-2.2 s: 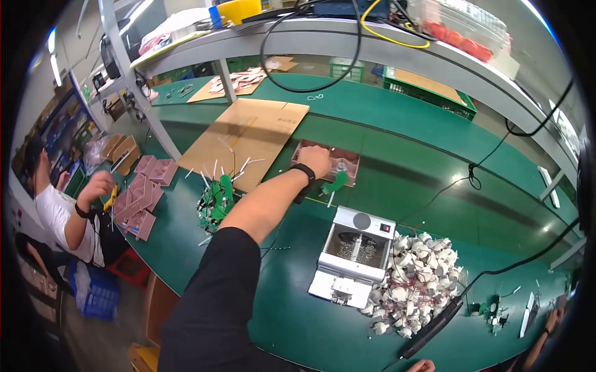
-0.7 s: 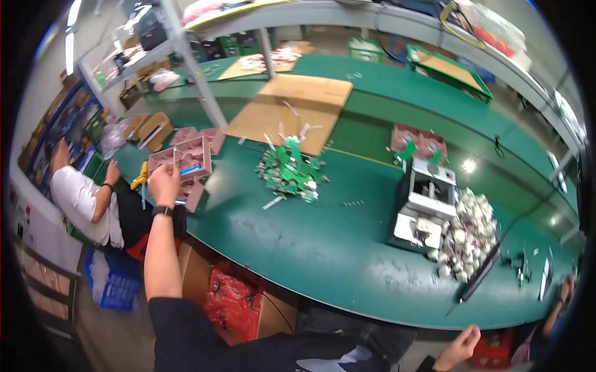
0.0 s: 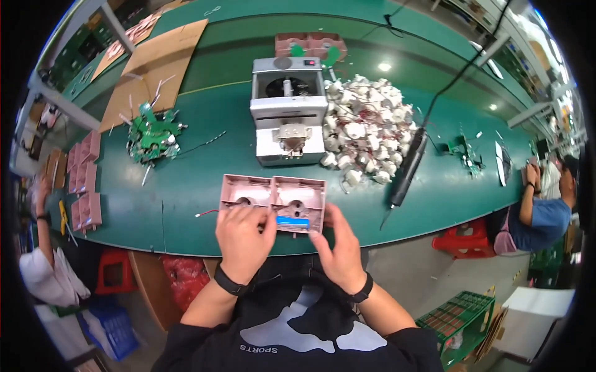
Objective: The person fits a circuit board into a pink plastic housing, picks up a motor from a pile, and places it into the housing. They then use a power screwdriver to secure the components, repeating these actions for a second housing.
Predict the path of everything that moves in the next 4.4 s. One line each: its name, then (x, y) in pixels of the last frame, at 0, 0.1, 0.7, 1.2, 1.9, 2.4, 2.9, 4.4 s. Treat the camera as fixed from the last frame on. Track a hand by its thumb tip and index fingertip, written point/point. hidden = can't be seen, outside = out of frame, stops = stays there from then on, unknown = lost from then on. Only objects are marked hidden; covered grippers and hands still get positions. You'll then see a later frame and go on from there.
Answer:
pink plastic housing with blue battery: (246, 199) (243, 203) (249, 210) stops
green circuit board: hidden hidden hidden hidden (153, 180) (167, 185) (266, 262) (278, 317)
green circuit board: hidden hidden hidden (164, 146) (197, 115) stops
left hand: (268, 214)/(264, 218) (270, 217)/(266, 221) (155, 166)/(149, 150) (143, 159)/(142, 145) (158, 156)/(153, 148) (167, 190)/(161, 181) (251, 255)/(257, 249) (243, 241)/(223, 184)
right hand: (315, 233)/(330, 203) (318, 231)/(330, 202) (357, 225)/(362, 209) (356, 231)/(365, 215) (346, 227)/(354, 209) (338, 226)/(343, 208) (311, 259)/(323, 224) (268, 329)/(260, 313)

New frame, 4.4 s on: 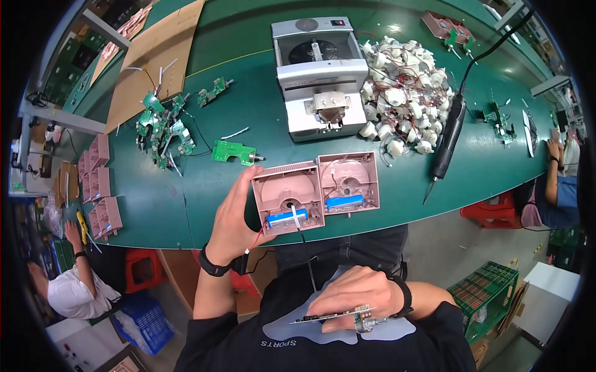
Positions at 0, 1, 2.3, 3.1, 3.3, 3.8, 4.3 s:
pink plastic housing with blue battery: (289, 197) (268, 216) (282, 205) (283, 184) stops
green circuit board: (335, 316) (292, 279) (291, 254) (295, 232) stops
green circuit board: (235, 152) (235, 152) (235, 152) (235, 152) (235, 152) (189, 126) (399, 282)
left hand: (282, 225)/(253, 165) (285, 255)/(205, 182) (276, 234)/(285, 213) (267, 216)/(285, 191) (230, 208)/(235, 170) (192, 150)/(185, 118) (385, 294)/(392, 250)
right hand: (320, 325)/(313, 311) (318, 284)/(304, 290) (297, 244)/(297, 249) (331, 246)/(328, 234) (344, 260)/(341, 247) (346, 261)/(344, 247) (362, 276)/(370, 245)

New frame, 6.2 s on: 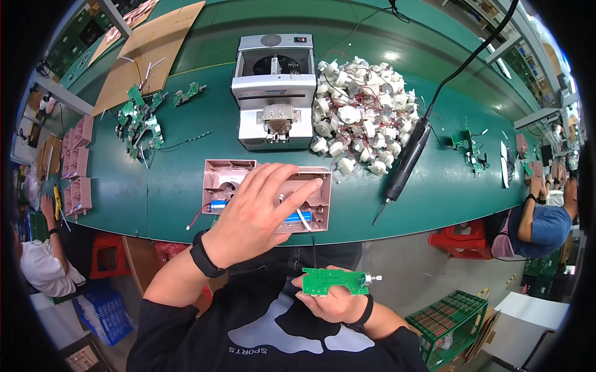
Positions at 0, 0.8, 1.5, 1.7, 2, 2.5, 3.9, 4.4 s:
pink plastic housing with blue battery: (305, 199) (301, 202) (305, 217) (300, 203) (298, 197) (296, 188) stops
green circuit board: (335, 282) (305, 299) (299, 304) (288, 260) (289, 240) (293, 231) hidden hidden
left hand: (286, 230)/(318, 181) (281, 243)/(295, 229) (288, 253)/(307, 242) (281, 237)/(300, 224) (282, 230)/(298, 212) (280, 221)/(287, 203) (291, 221)/(302, 201) (287, 210)/(294, 191)
right hand: (295, 291)/(297, 285) (288, 277)/(280, 267) (303, 241)/(301, 226) (301, 244)/(298, 249) (300, 242)/(302, 254) (296, 247)/(302, 257) (338, 206)/(344, 189) (354, 187)/(363, 165)

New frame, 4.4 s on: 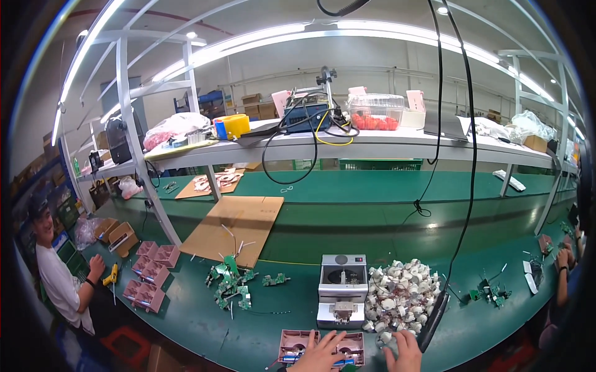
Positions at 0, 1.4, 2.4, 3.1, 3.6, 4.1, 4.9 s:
small white motor with wires: hidden hidden hidden (431, 290) (437, 256) (402, 290) (433, 290)
left hand: (339, 369)/(346, 356) (284, 302)/(292, 305) (287, 309)/(297, 306) (276, 304)/(287, 302) unknown
right hand: (391, 349)/(398, 334) (405, 325)/(407, 306) (409, 321)/(408, 302) (422, 294)/(431, 282) (432, 257)/(432, 249) (397, 297)/(401, 286) (432, 285)/(437, 276)

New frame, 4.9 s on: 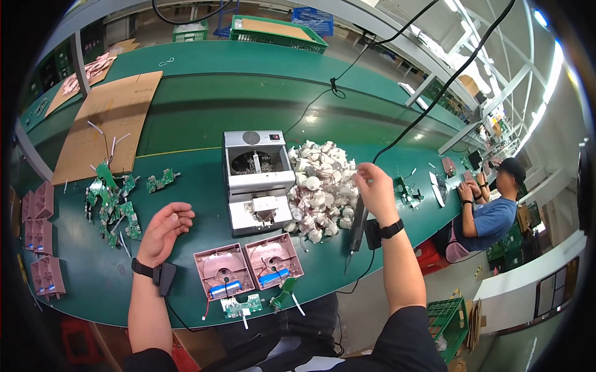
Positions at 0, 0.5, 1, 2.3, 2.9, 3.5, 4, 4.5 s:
small white motor with wires: (358, 179) hidden hidden (323, 241) (269, 193) (188, 186) (182, 204) (196, 205)
small white motor with wires: hidden hidden hidden hidden (235, 192) (183, 226) (170, 230) (181, 236)
right hand: (357, 173)/(361, 164) (348, 219)/(353, 217) (328, 244)/(335, 229) (324, 245)/(328, 232) (234, 207)/(232, 179) (162, 202)/(157, 186) (166, 198)/(163, 183) (190, 238)/(178, 224)

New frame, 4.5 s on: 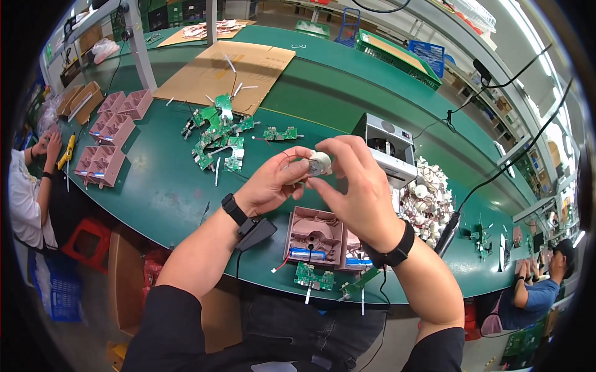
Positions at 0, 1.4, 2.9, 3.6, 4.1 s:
small white motor with wires: (319, 164) (314, 239) stops
small white motor with wires: (292, 184) (299, 176) (360, 253) stops
black power screwdriver: (448, 233) (448, 233) (448, 233) (448, 233) (439, 244)
left hand: (305, 159)/(315, 157) (315, 192)/(319, 173) (320, 209)/(326, 188) (313, 189)/(317, 186) (311, 194)/(314, 189)
right hand: (314, 181)/(314, 160) (332, 243)/(326, 231) (373, 261)/(371, 247) (381, 263)/(369, 250) (440, 245)/(450, 244)

